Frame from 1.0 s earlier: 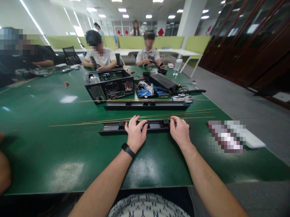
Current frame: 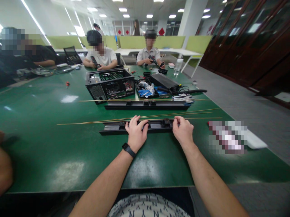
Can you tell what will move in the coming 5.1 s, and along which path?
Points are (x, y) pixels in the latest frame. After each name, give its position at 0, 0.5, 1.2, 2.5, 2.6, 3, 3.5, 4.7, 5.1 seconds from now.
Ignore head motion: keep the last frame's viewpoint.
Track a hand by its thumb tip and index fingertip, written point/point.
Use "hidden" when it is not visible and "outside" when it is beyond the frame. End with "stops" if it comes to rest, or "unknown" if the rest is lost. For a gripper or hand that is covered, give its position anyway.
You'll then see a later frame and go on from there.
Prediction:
right hand: (176, 120)/(174, 118) (175, 120)/(174, 118) (171, 120)/(174, 118) (171, 120)/(172, 118) (170, 120)/(172, 118) (171, 120)/(170, 118) (171, 121)/(168, 118) (171, 121)/(168, 118) (173, 120)/(171, 118)

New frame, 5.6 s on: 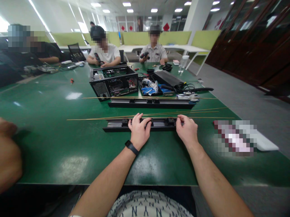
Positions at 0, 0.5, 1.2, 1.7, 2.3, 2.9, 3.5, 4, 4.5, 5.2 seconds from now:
right hand: (179, 119)/(177, 116) (176, 119)/(177, 117) (176, 119)/(177, 116) (175, 119)/(177, 117) (175, 118)/(177, 117) (175, 119)/(177, 116) (173, 120)/(176, 117) (173, 120)/(175, 117) (174, 120)/(176, 118) (175, 119)/(176, 117)

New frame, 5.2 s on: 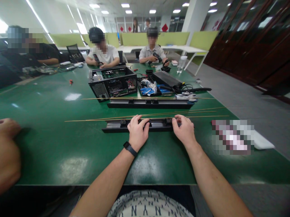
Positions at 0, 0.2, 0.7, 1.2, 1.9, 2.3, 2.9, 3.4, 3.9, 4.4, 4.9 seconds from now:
thin brass rod: (147, 119) (147, 118) (148, 118) (149, 119) (151, 119) (152, 118) (152, 118) (155, 118) stops

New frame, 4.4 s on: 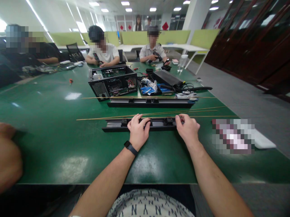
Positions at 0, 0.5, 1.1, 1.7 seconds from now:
thin brass rod: (157, 118) (157, 117) (161, 117) (164, 117)

